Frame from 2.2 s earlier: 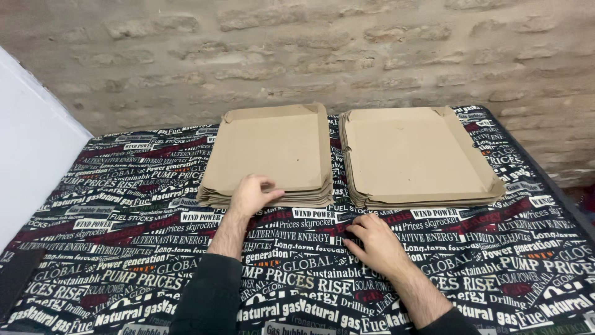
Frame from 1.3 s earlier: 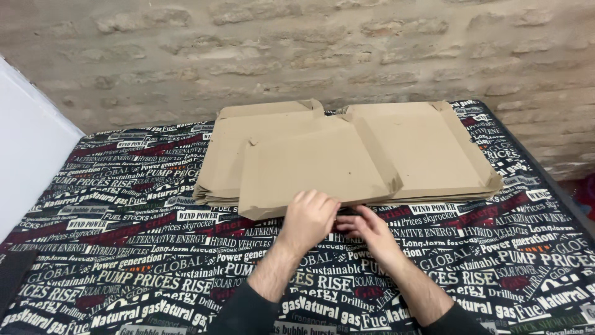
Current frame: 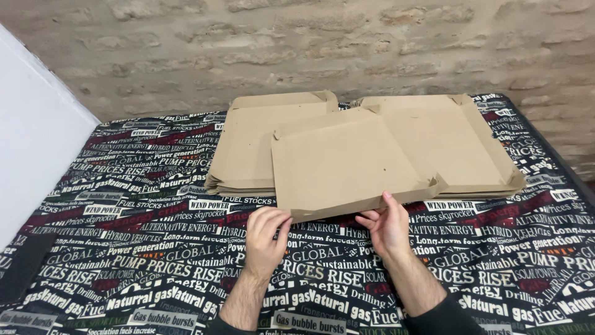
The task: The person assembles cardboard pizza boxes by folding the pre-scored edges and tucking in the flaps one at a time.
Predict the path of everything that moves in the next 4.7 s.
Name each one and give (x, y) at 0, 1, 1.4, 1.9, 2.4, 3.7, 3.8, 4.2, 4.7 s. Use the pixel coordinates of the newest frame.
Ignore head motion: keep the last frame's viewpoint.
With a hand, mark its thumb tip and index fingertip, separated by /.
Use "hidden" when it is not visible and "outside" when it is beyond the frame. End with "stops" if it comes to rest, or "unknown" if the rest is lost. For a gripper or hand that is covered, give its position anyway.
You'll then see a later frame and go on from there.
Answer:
cardboard pizza box base: (349, 164) (345, 164) (332, 186) (347, 166) (356, 172) (350, 168) (345, 168) (335, 189) (339, 175)
left hand: (290, 218)/(291, 214) (295, 220)/(293, 215) (252, 221)/(247, 221) (282, 217)/(272, 195) (320, 244)/(314, 238) (316, 236)/(315, 228) (300, 232)/(299, 226) (258, 225)/(256, 223) (267, 213)/(252, 192)
right hand: (386, 193)/(378, 198) (382, 195)/(368, 196) (404, 183)/(384, 188) (391, 188)/(388, 182) (381, 193)/(377, 194) (395, 202)/(377, 177) (425, 196)/(379, 177) (403, 185)/(383, 190) (414, 188)/(395, 187)

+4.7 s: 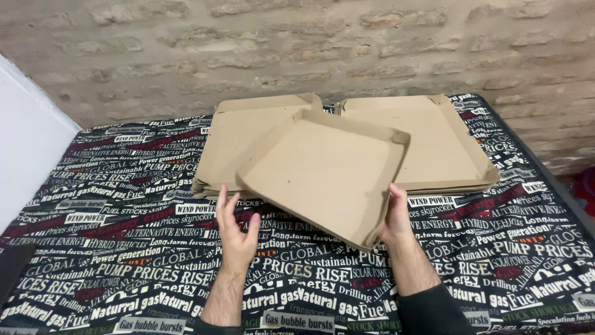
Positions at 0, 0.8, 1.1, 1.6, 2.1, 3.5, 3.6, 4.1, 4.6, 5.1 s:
cardboard pizza box base: (325, 175) (339, 160) (339, 161) (332, 169) (330, 181) (345, 168) (345, 168) (337, 167) (339, 158) (290, 164)
left hand: (255, 214)/(240, 194) (302, 237)/(298, 232) (301, 234)/(297, 231) (276, 230)/(276, 226) (260, 216)/(249, 196) (301, 239)/(298, 238) (301, 238)/(298, 237) (308, 237)/(305, 234) (289, 225)/(268, 198) (236, 207)/(217, 191)
right hand: (398, 186)/(380, 186) (354, 195)/(358, 187) (351, 197)/(356, 187) (424, 184)/(385, 168) (394, 177)/(381, 179) (391, 183)/(383, 178) (391, 183)/(383, 178) (375, 187)/(374, 190) (377, 190)/(375, 179) (366, 188)/(374, 175)

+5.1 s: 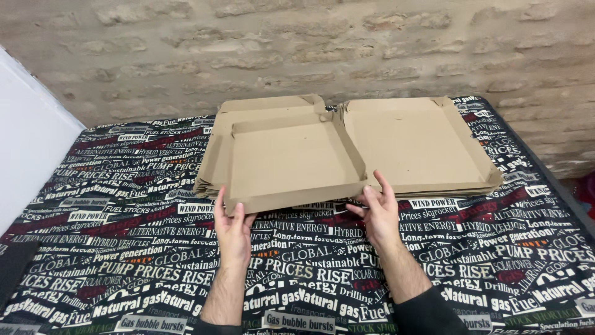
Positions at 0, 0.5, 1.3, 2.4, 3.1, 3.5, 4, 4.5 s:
cardboard pizza box base: (293, 163) (265, 170) stops
cardboard pizza box lid: (416, 144) (416, 144) (412, 139) (423, 166) (425, 167) (428, 167) (424, 159) (418, 166)
left hand: (239, 205)/(220, 189) (249, 210)/(221, 193) (270, 220)/(267, 215) (335, 198)/(335, 196) (349, 197)/(346, 196) (349, 197)/(347, 194) (349, 192)/(346, 184) (306, 192)/(302, 186)
right hand: (368, 189)/(377, 175) (346, 199)/(348, 189) (407, 176)/(407, 176) (394, 197)/(400, 196) (390, 200)/(395, 200) (389, 200)/(394, 200) (378, 212)/(382, 212) (431, 182)/(416, 175)

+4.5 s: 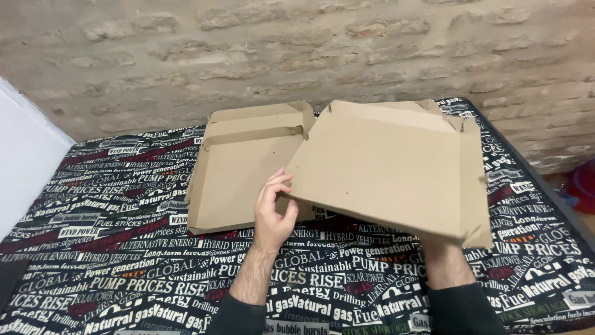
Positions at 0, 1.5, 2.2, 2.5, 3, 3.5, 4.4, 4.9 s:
cardboard pizza box lid: (390, 169) (367, 165) (368, 165) (368, 159) (358, 150) (367, 184) (376, 159) (376, 159)
left hand: (295, 198)/(291, 193) (351, 231)/(345, 229) (350, 226)/(347, 225) (351, 226)/(348, 225) (312, 202)/(294, 195) (291, 203)/(287, 187) (337, 222)/(336, 218) (335, 221)/(332, 221)
right hand: (418, 183)/(404, 177) (409, 185)/(405, 188) (410, 185)/(406, 187) (406, 186)/(403, 187) (395, 192)/(394, 182) (447, 177)/(416, 177) (401, 188)/(402, 183) (403, 187)/(401, 183)

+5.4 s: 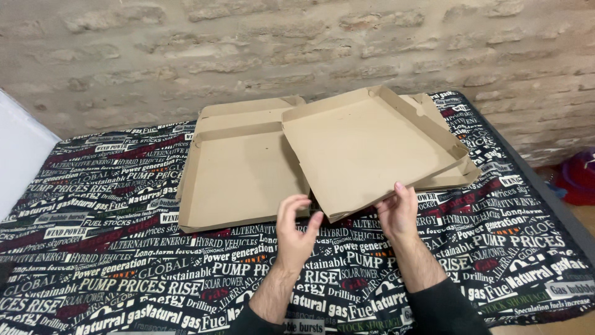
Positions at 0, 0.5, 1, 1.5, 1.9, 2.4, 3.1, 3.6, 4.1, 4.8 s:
cardboard pizza box lid: (368, 151) (352, 145) (349, 180) (359, 148) (365, 154) (365, 149) (380, 146) (399, 101) (321, 77) (235, 132)
left hand: (318, 211)/(311, 204) (286, 199)/(271, 185) (264, 200)/(257, 187) (323, 225)/(312, 198) (337, 223)/(333, 220) (337, 221)/(334, 219) (308, 240)/(305, 225) (203, 235)/(178, 217) (202, 233)/(182, 217) (204, 232)/(184, 218)
right hand: (396, 187)/(396, 181) (445, 188)/(393, 153) (433, 174)/(425, 175) (406, 176)/(402, 176) (404, 177)/(401, 179) (401, 179)/(397, 178) (420, 182)/(419, 175) (424, 130)/(427, 115) (341, 96)/(348, 78) (247, 136)/(244, 116)

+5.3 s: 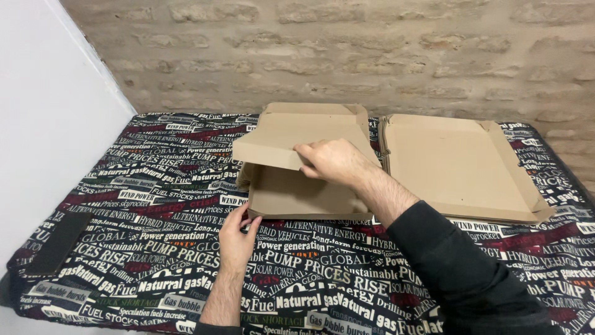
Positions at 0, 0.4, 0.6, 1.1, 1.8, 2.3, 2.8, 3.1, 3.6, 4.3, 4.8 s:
cardboard pizza box lid: (305, 149) (311, 169) (313, 171) (312, 172) (306, 164) (195, 143) (180, 143) (187, 135) stops
cardboard pizza box base: (314, 112) (314, 112) (314, 112) (314, 112) (314, 112) (314, 112) (314, 112) (314, 112) (314, 112) (308, 140) (313, 142)
left hand: (261, 219)/(248, 203) (258, 221)/(234, 201) (260, 223)/(239, 201) (259, 217)/(246, 202) (305, 215)/(293, 211) (182, 176)/(163, 189) (169, 166)/(149, 182) (179, 163)/(176, 165) (250, 160)/(235, 143) (311, 173)/(307, 178) (311, 178)/(316, 171)
right hand: (303, 171)/(304, 155) (308, 214)/(298, 194) (312, 215)/(298, 199) (368, 210)/(372, 198) (371, 212)/(373, 200) (379, 211)/(356, 215) (379, 223)/(347, 233) (379, 228)/(349, 237) (367, 229)/(346, 237) (355, 232)/(342, 235) (357, 228)/(348, 218)

